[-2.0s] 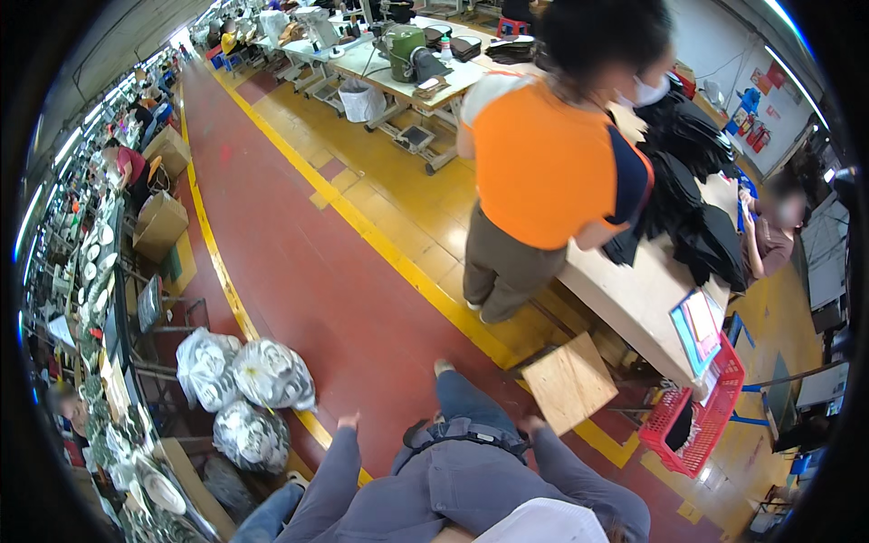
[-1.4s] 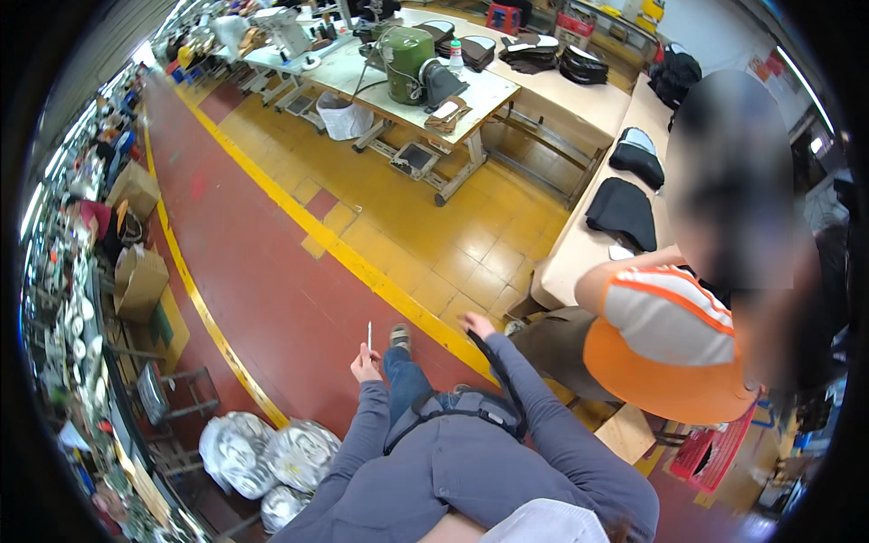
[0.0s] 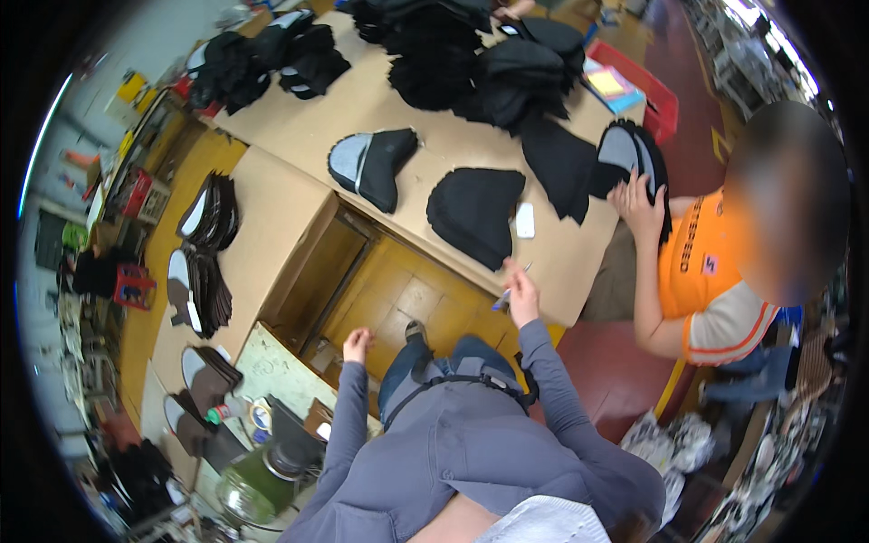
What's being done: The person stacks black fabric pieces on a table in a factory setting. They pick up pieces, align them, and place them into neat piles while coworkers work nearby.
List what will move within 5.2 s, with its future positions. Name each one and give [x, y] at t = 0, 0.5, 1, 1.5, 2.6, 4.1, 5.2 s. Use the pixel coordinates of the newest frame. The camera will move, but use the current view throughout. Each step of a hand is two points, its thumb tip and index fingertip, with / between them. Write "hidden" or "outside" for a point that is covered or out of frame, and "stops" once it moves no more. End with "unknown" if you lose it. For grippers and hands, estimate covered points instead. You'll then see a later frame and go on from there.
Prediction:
white and blue pen: [512, 288] [519, 290] [520, 252] [536, 278] [392, 213] [394, 208] hidden
tied bundle of black and grey fabric pieces: [372, 164] [372, 164] [372, 164] [372, 164] [375, 179] [341, 168] [332, 157]
left hand: [365, 330]/[367, 329] [354, 319]/[355, 318] [359, 365]/[360, 363] [371, 310]/[372, 309] [346, 154]/[358, 173] [326, 170]/[314, 161] [364, 177]/[370, 177]
right hand: [511, 280]/[508, 261] [511, 288]/[511, 280] [519, 263]/[516, 237] [530, 283]/[539, 270] [400, 183]/[405, 194] [405, 205]/[419, 212] [377, 331]/[391, 340]

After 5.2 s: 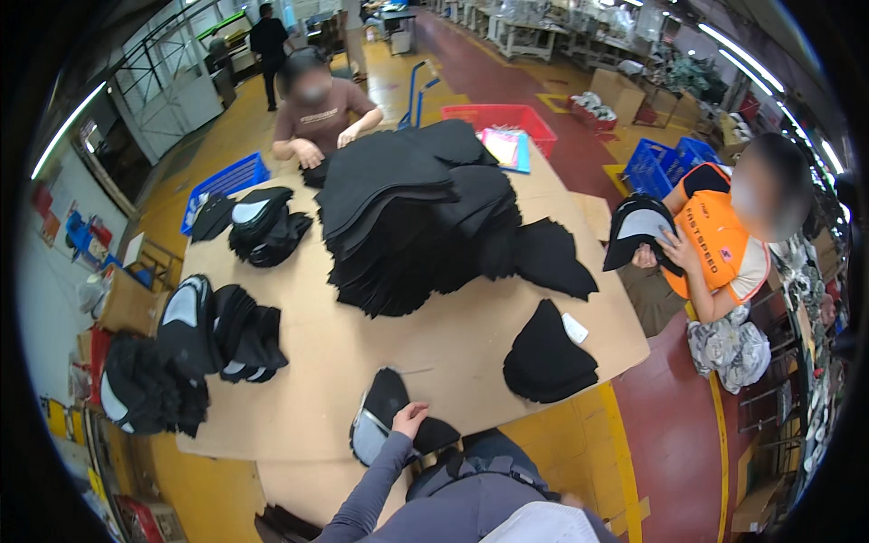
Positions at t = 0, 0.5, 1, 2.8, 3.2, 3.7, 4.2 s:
left hand: [425, 410]/[426, 404] [462, 400]/[463, 394] [442, 418]/[444, 413] [437, 419]/[437, 415] [411, 407]/[413, 404] [410, 417]/[379, 398] [420, 414]/[383, 398]
right hand: [552, 491]/[559, 485] [550, 540]/[550, 540] [553, 519]/[546, 520] [541, 492]/[542, 490] [541, 487]/[545, 484] [543, 314]/[531, 309] [485, 207]/[514, 216]

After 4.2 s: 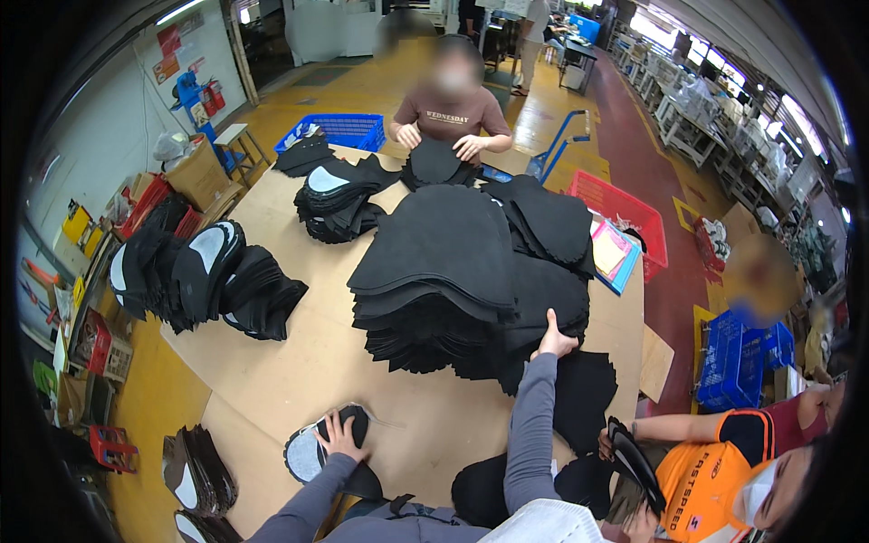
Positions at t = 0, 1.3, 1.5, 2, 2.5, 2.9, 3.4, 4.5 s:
stack of black fabric pieces: [549, 295] [538, 295] [546, 297] [543, 319] [554, 363] [546, 431] [428, 480] [427, 468]
left hand: [370, 452]/[348, 418] [520, 338]/[509, 311] [527, 299]/[511, 278] [523, 321]/[502, 305] [542, 358]/[509, 324] [504, 459]/[528, 394] [390, 506]/[386, 452] [347, 488]/[361, 449]
right hand: [551, 312]/[574, 335] [568, 327]/[582, 327] [594, 315]/[588, 316] [574, 323]/[581, 322] [561, 398]/[566, 386] [588, 477]/[609, 451] [507, 487]/[489, 454] [453, 492]/[457, 475]

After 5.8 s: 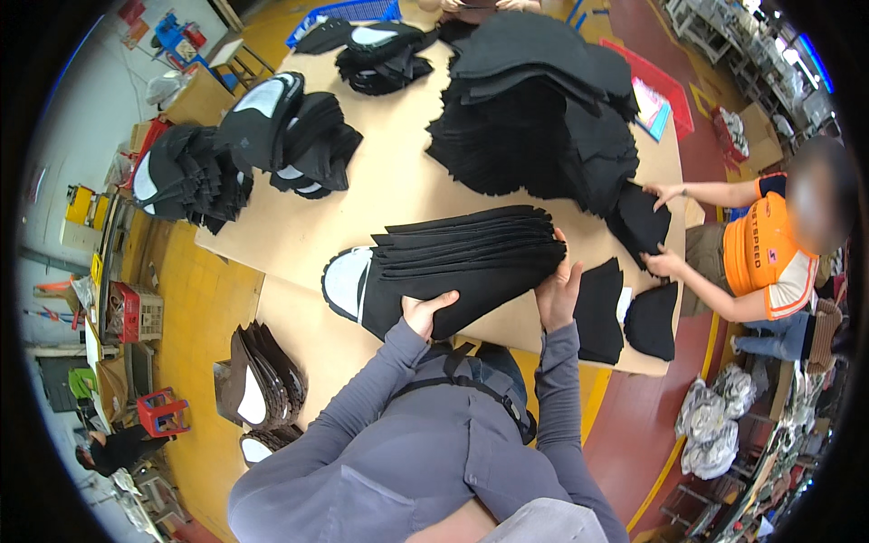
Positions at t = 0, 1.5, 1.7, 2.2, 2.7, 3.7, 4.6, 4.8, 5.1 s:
stack of black fabric pieces: [464, 262] [458, 278] [456, 276] [457, 279] [460, 287] [472, 299] [462, 292] [458, 287] [467, 301]
single black fabric piece: hidden [485, 303] [477, 305] [480, 303] [567, 244] [561, 233] stops
left hand: [457, 296]/[444, 268] [460, 318]/[442, 300] [460, 319]/[440, 300] [463, 320]/[446, 301] [467, 321]/[450, 300] [468, 327]/[434, 293] [471, 325]/[409, 285] [461, 327]/[424, 299] [471, 336]/[423, 304]
right hand: [581, 264]/[557, 232] [518, 279]/[516, 264] [514, 281]/[511, 259] [515, 283]/[510, 269] [607, 228]/[605, 221] [516, 267]/[509, 268] [530, 261]/[516, 246] [512, 258]/[505, 240] [523, 250]/[519, 235]

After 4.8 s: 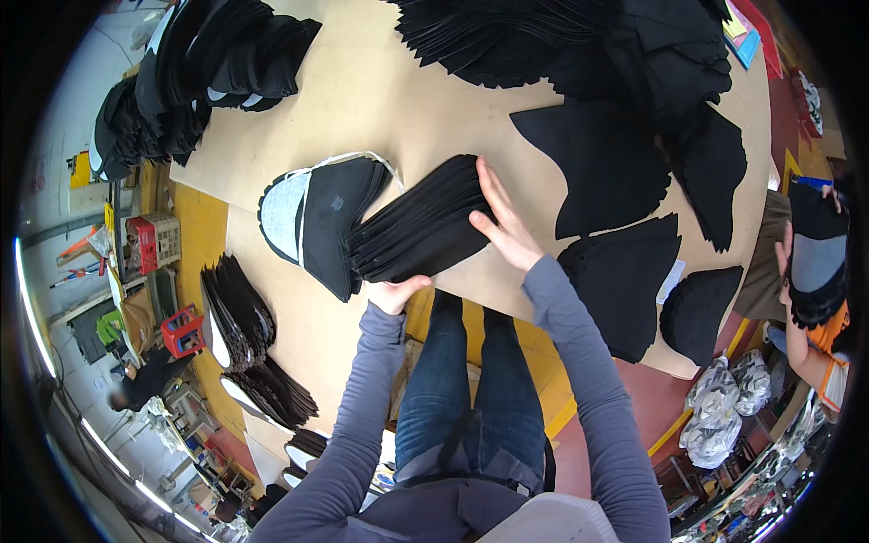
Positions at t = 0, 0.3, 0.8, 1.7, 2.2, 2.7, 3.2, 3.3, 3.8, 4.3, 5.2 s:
stack of black fabric pieces: [421, 224] [430, 249] [430, 267] [440, 245] [440, 246] [426, 244] [450, 245] [474, 257] [470, 245] [453, 276] [491, 266]
left hand: [423, 281]/[378, 235] [435, 297]/[370, 247] [440, 320]/[341, 265] [439, 301]/[372, 221] [416, 291]/[368, 219] [430, 289]/[391, 251] [357, 328]/[352, 256] [382, 315]/[370, 255] [449, 277]/[409, 197] [426, 278]/[399, 236] [408, 354]/[433, 264]
right hand: [506, 188]/[505, 154] [526, 177]/[528, 148] [531, 225]/[495, 185] [532, 210]/[524, 188] [361, 304]/[381, 226] [451, 286]/[540, 232] [525, 294]/[539, 229] [539, 292]/[552, 231] [483, 288]/[531, 213] [489, 266]/[510, 239] [504, 257]/[513, 221]

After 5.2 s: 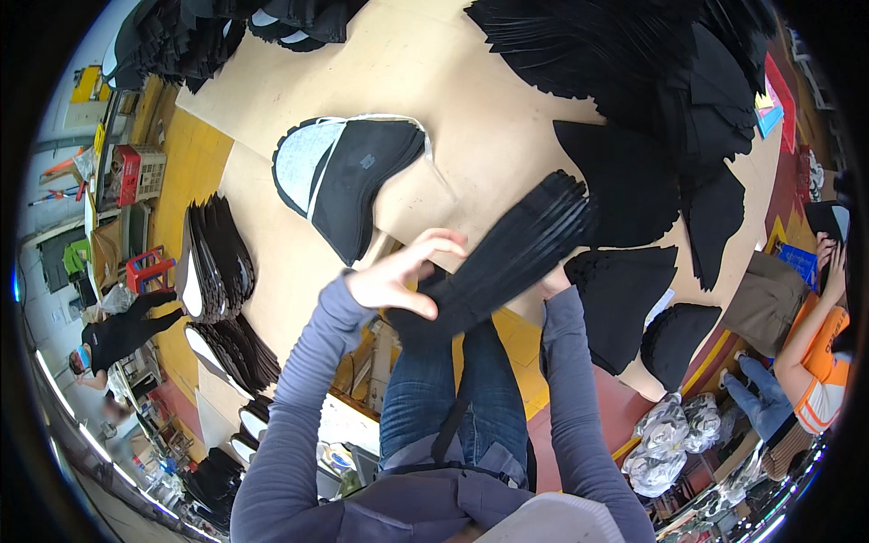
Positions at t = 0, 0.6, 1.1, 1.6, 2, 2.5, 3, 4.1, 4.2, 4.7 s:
stack of black fabric pieces: [502, 258] [485, 228] [489, 234] [472, 235] [464, 236] [464, 237] [458, 226] [451, 213] stops
left hand: [428, 327]/[461, 242] [465, 301]/[467, 255] [474, 301]/[449, 242] [452, 301]/[446, 258] [442, 298]/[447, 265] [456, 318]/[449, 257] [423, 304]/[455, 285] [371, 233]/[368, 217] [371, 233]/[366, 215] [356, 241]/[342, 219]
right hand: [520, 251]/[529, 220] [495, 228]/[509, 199] [475, 253]/[536, 205] [468, 261]/[505, 214] [469, 264]/[504, 217] [479, 271]/[518, 224] [505, 250]/[546, 218] [637, 192]/[637, 175] [676, 184]/[669, 165] [705, 82]/[708, 89]

